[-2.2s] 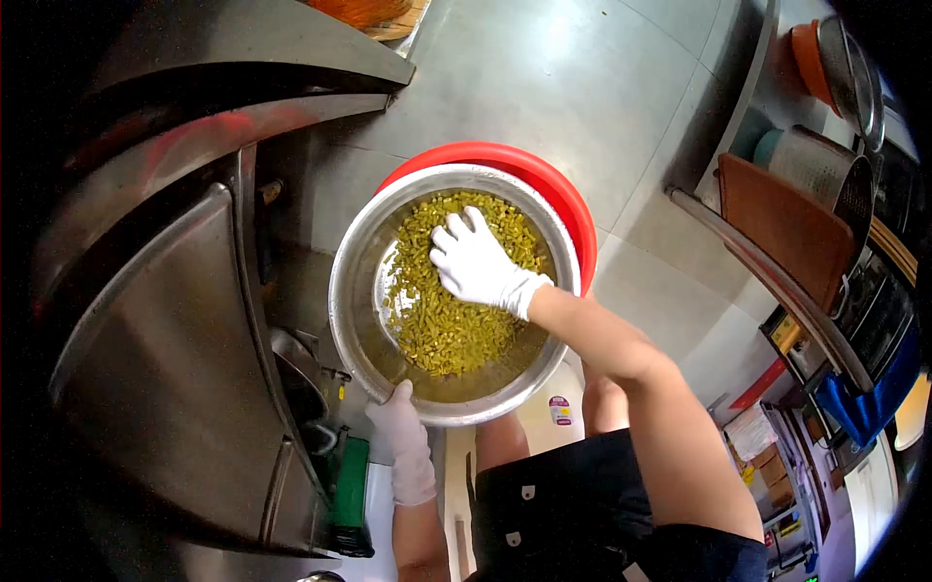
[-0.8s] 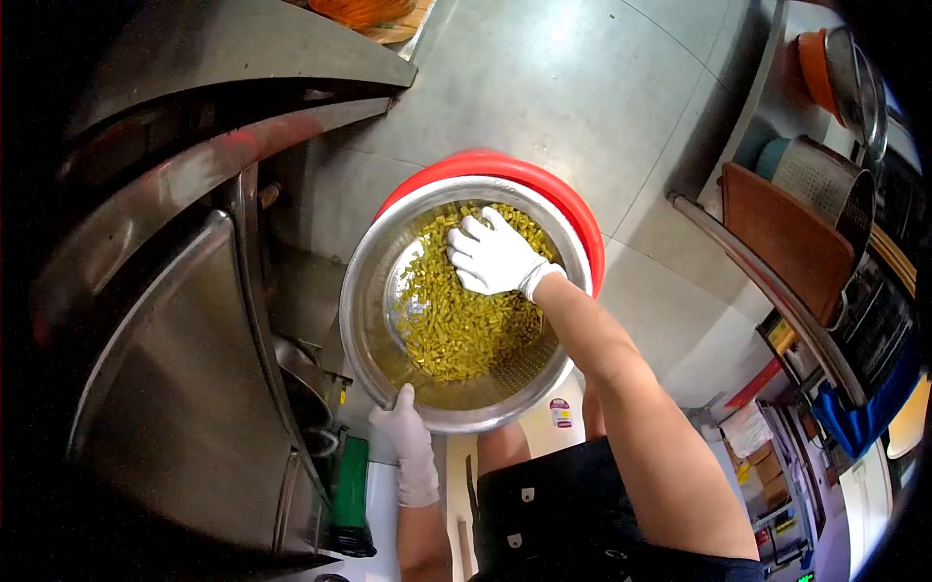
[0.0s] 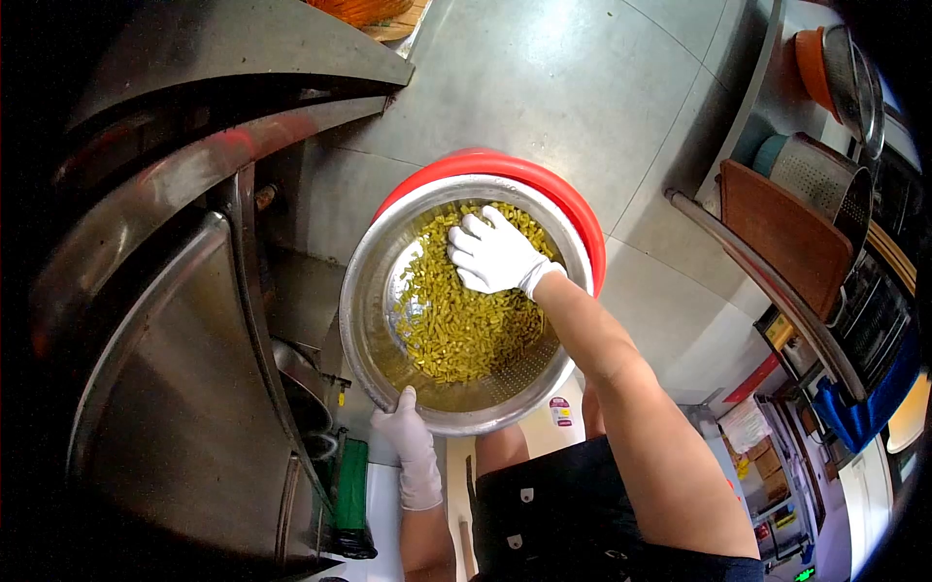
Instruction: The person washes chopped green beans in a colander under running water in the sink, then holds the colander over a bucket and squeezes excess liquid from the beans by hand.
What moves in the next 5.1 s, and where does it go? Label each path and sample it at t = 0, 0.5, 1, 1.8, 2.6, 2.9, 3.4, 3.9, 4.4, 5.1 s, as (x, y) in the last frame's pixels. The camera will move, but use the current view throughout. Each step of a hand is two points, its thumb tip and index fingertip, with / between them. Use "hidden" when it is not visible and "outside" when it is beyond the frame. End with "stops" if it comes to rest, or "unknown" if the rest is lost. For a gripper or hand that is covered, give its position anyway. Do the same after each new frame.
right hand: (464, 273)/(458, 252) (465, 272)/(463, 253) (464, 271)/(462, 252) (464, 270)/(462, 252) (463, 279)/(459, 261) (463, 287)/(453, 264) (458, 384)/(440, 373) (476, 338)/(460, 329) (460, 312)/(446, 293) (450, 298)/(442, 278)

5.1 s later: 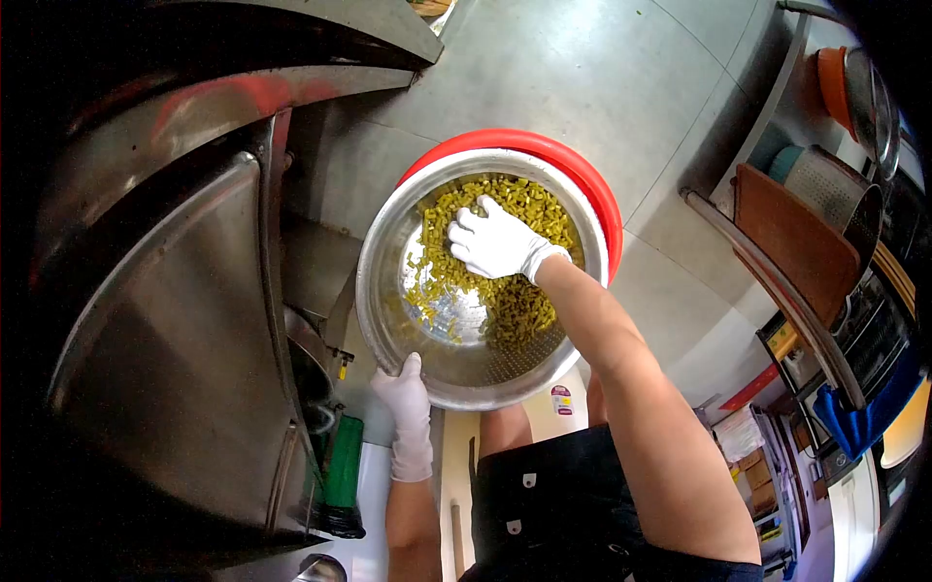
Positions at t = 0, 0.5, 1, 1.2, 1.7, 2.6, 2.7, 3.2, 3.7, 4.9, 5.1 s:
right hand: (468, 266)/(462, 246) (466, 260)/(464, 242) (468, 258)/(463, 238) (466, 258)/(462, 240) (438, 347)/(427, 334) (467, 268)/(461, 243) (464, 262)/(458, 239) (460, 257)/(457, 236) stops

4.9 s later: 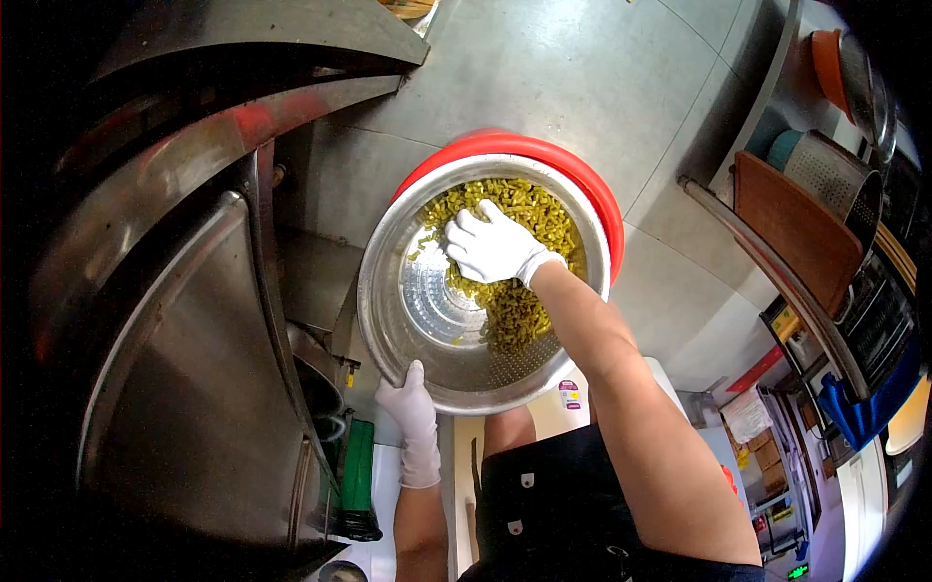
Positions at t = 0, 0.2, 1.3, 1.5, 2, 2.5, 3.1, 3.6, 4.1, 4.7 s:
pile of chopped green beans: (508, 255) (507, 255) (508, 264) (506, 261) (494, 234) (489, 244) (493, 233) (485, 246) (481, 241) (480, 237)
left hand: (415, 361)/(405, 352) (414, 361)/(406, 353) (417, 372)/(408, 364) (413, 363)/(405, 356) (401, 349)/(394, 342) (461, 373)/(449, 364) (471, 372)/(462, 365) (469, 373)/(461, 367) (475, 378)/(460, 370) (475, 382)/(450, 368)
right hand: (461, 267)/(458, 244) (461, 267)/(457, 244) (465, 275)/(463, 256) (461, 276)/(455, 256) (514, 337)/(507, 329) (508, 294)/(510, 256) (559, 266)/(560, 277) (518, 288)/(541, 251) (499, 263)/(499, 233) (502, 256)/(505, 233)

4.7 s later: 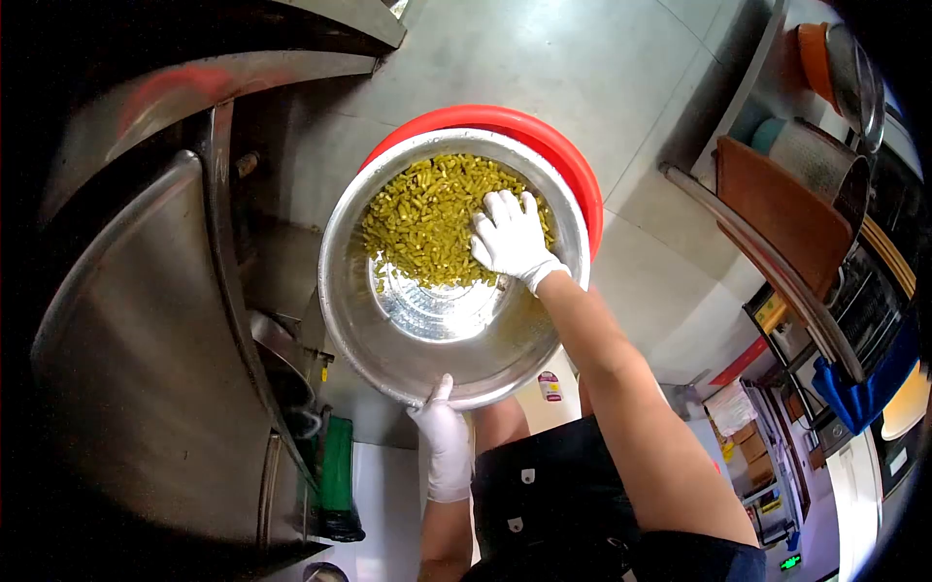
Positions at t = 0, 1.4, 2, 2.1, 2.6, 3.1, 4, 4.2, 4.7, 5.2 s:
pile of chopped green beans: (451, 220) (454, 211) (451, 213) (451, 213) (448, 216) (440, 212) (466, 232) (469, 236) (469, 223) (472, 219)
left hand: (448, 377)/(421, 363) (460, 377)/(432, 360) (459, 378)/(433, 359) (462, 380)/(432, 360) (467, 384)/(433, 368) (466, 380)/(428, 367) (367, 353)/(358, 350) (366, 353)/(356, 351) (362, 351)/(352, 347) (362, 342)/(352, 340)
right hand: (476, 240)/(478, 216) (481, 231)/(481, 208) (480, 232)/(480, 209) (481, 232)/(480, 209) (479, 235)/(479, 209) (475, 232)/(475, 206) (408, 259)/(399, 242) (451, 256)/(412, 223) (444, 262)/(427, 224) (447, 249)/(436, 222)

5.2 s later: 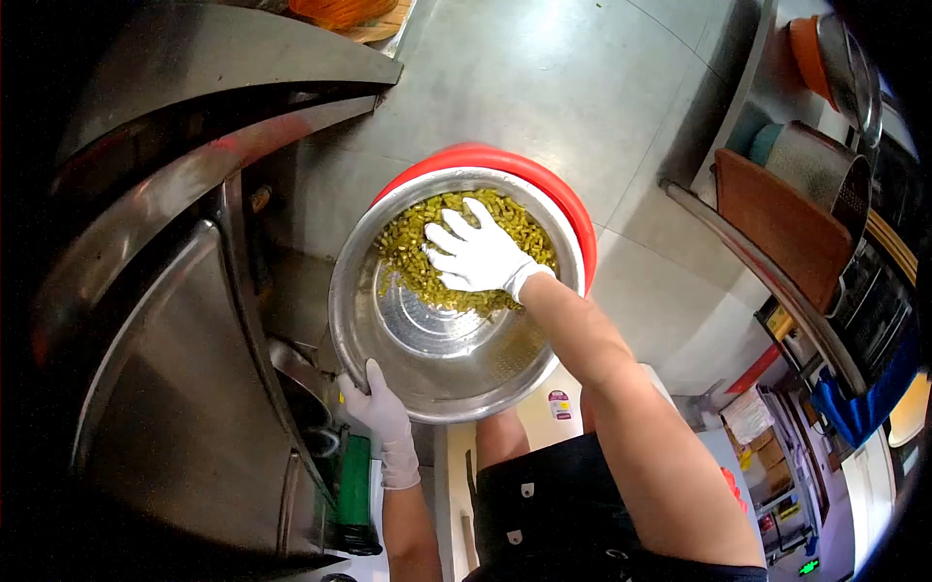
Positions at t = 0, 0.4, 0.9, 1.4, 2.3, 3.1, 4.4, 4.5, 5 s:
right hand: (445, 278)/(434, 254) (446, 276)/(433, 251) (447, 276)/(433, 250) (447, 274)/(433, 248) (450, 276)/(434, 249) (417, 294)/(402, 266) (417, 278)/(410, 260) (417, 278)/(410, 260) (419, 285)/(413, 268)

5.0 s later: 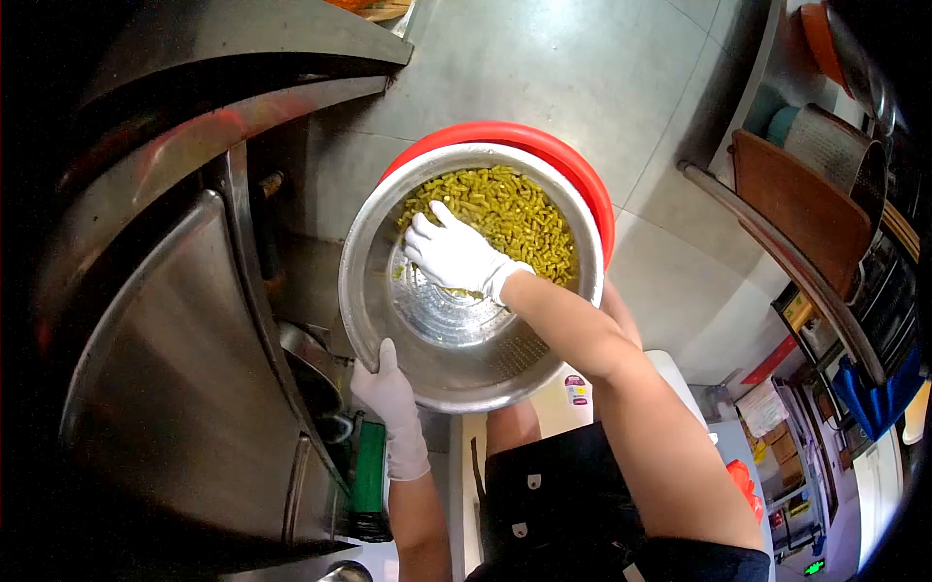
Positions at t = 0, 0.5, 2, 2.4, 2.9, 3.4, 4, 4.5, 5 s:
pile of chopped green beans: (489, 228) (484, 220) (467, 221) (476, 219) (476, 221) (473, 220) (471, 219) (464, 216) (457, 214)
left hand: (386, 339)/(378, 337) (380, 333)/(374, 327) (394, 351)/(374, 354) (400, 356)/(391, 350) (415, 361)/(397, 349) (430, 367)/(406, 361) (436, 374)/(410, 371) (444, 381)/(404, 372) (427, 368)/(392, 363)
right hand: (424, 268)/(418, 250) (489, 300)/(463, 288) (497, 289)/(473, 285) (493, 313)/(487, 300) (485, 242)/(508, 197) (491, 237)/(505, 195) (492, 236)/(504, 193) unknown

